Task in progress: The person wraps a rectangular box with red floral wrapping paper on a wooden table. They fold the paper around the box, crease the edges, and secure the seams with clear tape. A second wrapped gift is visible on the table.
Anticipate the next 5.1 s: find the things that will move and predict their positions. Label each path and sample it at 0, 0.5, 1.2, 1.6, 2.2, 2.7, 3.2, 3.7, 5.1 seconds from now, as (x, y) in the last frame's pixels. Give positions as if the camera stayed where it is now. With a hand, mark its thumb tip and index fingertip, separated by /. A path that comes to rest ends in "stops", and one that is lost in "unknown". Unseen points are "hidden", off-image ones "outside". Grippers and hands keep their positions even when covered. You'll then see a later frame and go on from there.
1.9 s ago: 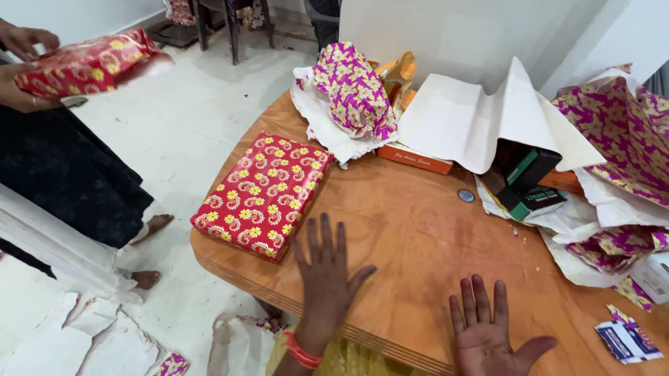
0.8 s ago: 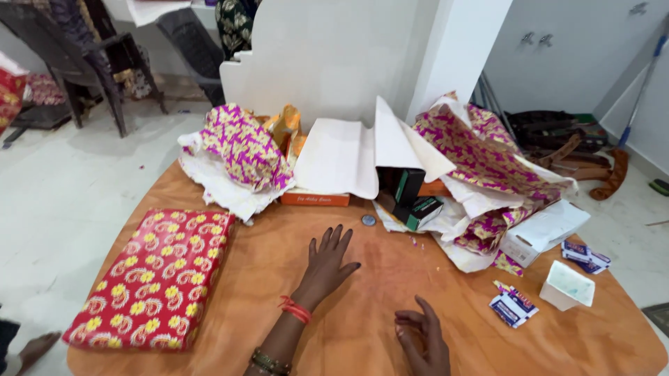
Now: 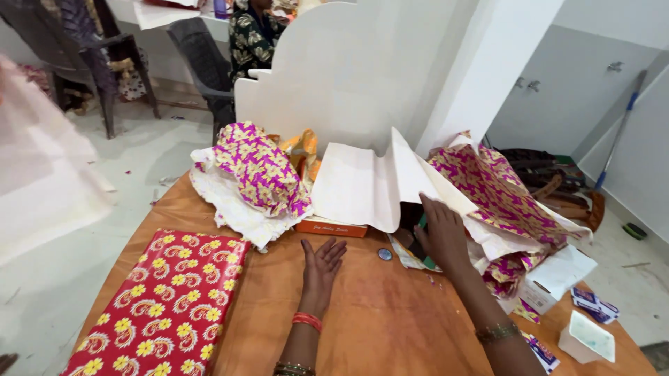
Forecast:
red floral wrapping paper sheet: (44, 172) (44, 172) (44, 172) (339, 219) (329, 246) (328, 236) (336, 236) (330, 223) (425, 319)
stack of white-backed wrapping sheets: (382, 183) (373, 183) (391, 223) (446, 225) (426, 202) (423, 206) (422, 207) (435, 158) (410, 193)
left hand: (303, 242)/(335, 238) (295, 242)/(340, 238) (329, 255)/(331, 251) (311, 256)/(309, 250) (326, 257)/(334, 255) (336, 260)/(346, 257) (339, 258)/(356, 266) (350, 258)/(362, 263) (410, 372)/(399, 345)
right hand: (416, 227)/(423, 194) (427, 192)/(411, 165) (460, 263)/(437, 238) (484, 292)/(444, 259) (465, 247)/(453, 219) (452, 281)/(435, 272) (454, 221)/(456, 218) (472, 162)/(467, 158) (481, 273)/(447, 264)

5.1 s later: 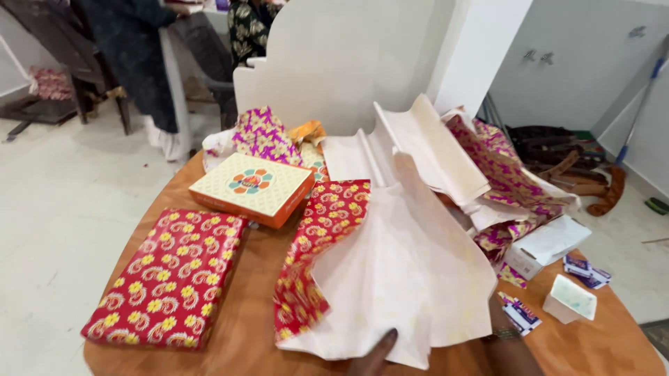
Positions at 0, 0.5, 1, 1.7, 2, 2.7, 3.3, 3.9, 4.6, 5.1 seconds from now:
red floral wrapping paper sheet: (382, 266) (404, 295) (401, 308) (354, 317) (340, 313) (357, 282) (368, 344) (379, 340) stops
cream and orange sweets box: (252, 186) (252, 186) (252, 186) (252, 186) (252, 186) (249, 177) (409, 191) (356, 328) (359, 327) (377, 330)
left hand: (394, 333)/(388, 311) (396, 364)/(395, 344) (261, 338)/(267, 316) (208, 363)/(206, 348) outside/(321, 336) (335, 347)/(340, 323) (337, 363)/(332, 319) (294, 324)/(305, 310) (302, 331)/(308, 310) (326, 352)/(319, 311)
right hand: (465, 243)/(437, 237) (502, 298)/(509, 273) (513, 330)/(523, 286) (501, 322)/(493, 292) (339, 223)/(344, 197) (284, 181)/(323, 170) (495, 181)/(511, 151) (368, 259)/(358, 227) (399, 360)/(409, 306) (447, 346)/(448, 308)

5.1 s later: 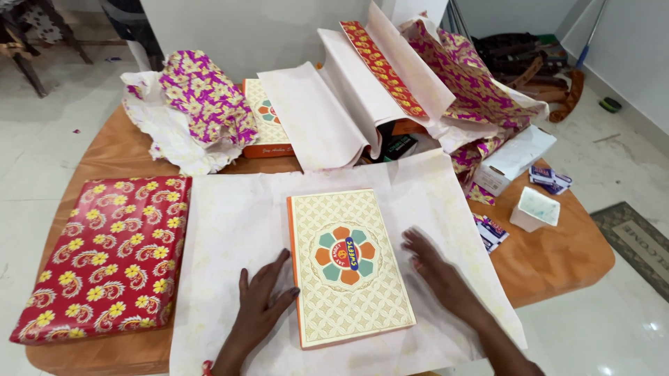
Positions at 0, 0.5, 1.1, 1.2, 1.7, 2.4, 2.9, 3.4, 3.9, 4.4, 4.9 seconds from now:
red floral wrapping paper sheet: (345, 272) (347, 266) (355, 265) (347, 265) (288, 269) (282, 277) (277, 277) (278, 281) (297, 277) (335, 247) (339, 254)
cream and orange sweets box: (346, 262) (350, 256) (350, 256) (351, 254) (311, 255) (310, 263) (301, 264) (301, 270) (301, 270) hidden hidden
left hand: (297, 292)/(285, 254) (322, 343)/(315, 277) (322, 340)/(312, 277) (323, 341)/(313, 277) (320, 341)/(309, 278) (313, 339)/(306, 279) (303, 332)/(285, 273) (192, 348)/(168, 355) (207, 345)/(198, 330) (363, 310)/(355, 293) (385, 312)/(376, 300)
right hand: (413, 266)/(413, 231) (490, 269)/(511, 233) (500, 266)/(511, 218) (488, 263)/(499, 212) (320, 294)/(287, 249) (360, 252)/(354, 209) (321, 287)/(312, 236) (323, 288)/(311, 235) (321, 291)/(312, 237) (343, 289)/(340, 251) (378, 212)/(374, 200)

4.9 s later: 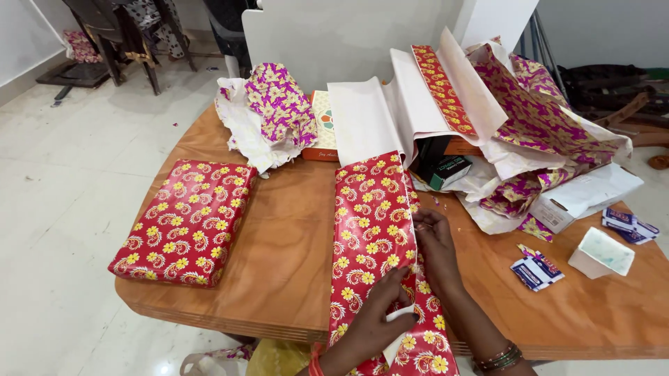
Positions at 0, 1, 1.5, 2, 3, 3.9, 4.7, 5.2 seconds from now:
left hand: (415, 319)/(408, 306) (420, 351)/(429, 320) (393, 374)/(400, 319) (383, 355)/(395, 325) (391, 368)/(404, 333) (378, 344)/(397, 316) (383, 339)/(403, 311) (393, 349)/(411, 325)
right hand: (422, 225)/(421, 212) (407, 232)/(410, 211) (435, 292)/(431, 268) (420, 345)/(417, 291) (416, 307)/(416, 253) (418, 319)/(431, 265) outside/(391, 375) outside

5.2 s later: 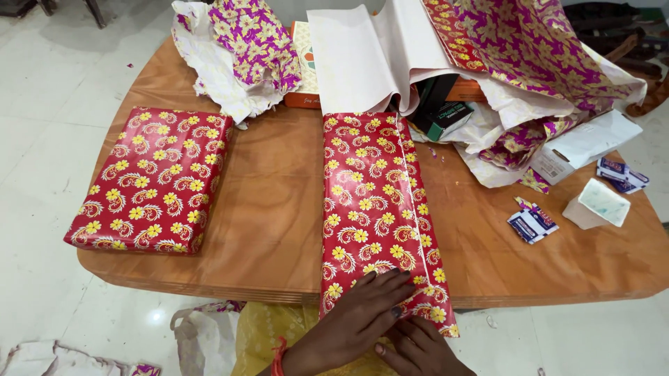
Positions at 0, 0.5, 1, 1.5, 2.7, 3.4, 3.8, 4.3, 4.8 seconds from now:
left hand: (395, 315)/(412, 289) (402, 331)/(412, 298) (401, 332)/(409, 299) (409, 330)/(414, 297) (383, 233)/(386, 209) (389, 248)/(370, 196) (390, 252)/(374, 198) (391, 248)/(378, 191) (391, 248)/(378, 191)
right hand: (392, 360)/(381, 345) (387, 343)/(380, 326) (421, 327)/(420, 301) (445, 260)/(440, 217) (398, 163)/(426, 130) (375, 167)/(397, 137) (392, 165)/(416, 130) (402, 161)/(417, 132) (398, 162)/(413, 135)

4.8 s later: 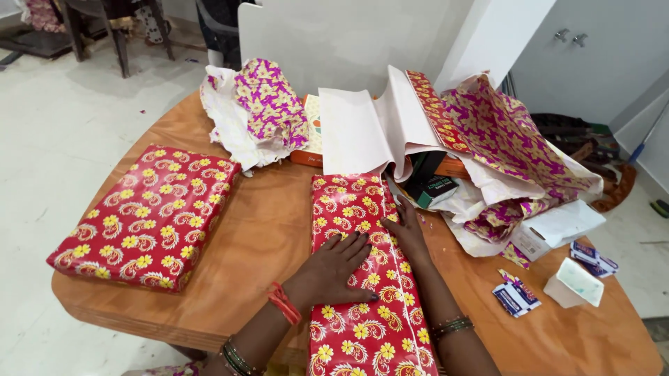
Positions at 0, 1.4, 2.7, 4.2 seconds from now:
red floral wrapping paper sheet: (364, 277) (365, 261) (355, 267) (359, 272)
left hand: (374, 300)/(365, 244) (374, 280)/(367, 227) (367, 374)/(381, 286) (367, 365)/(383, 327)
right hand: (384, 219)/(398, 196) (413, 239)/(414, 214) (396, 261)/(393, 237) (380, 254)/(375, 230)

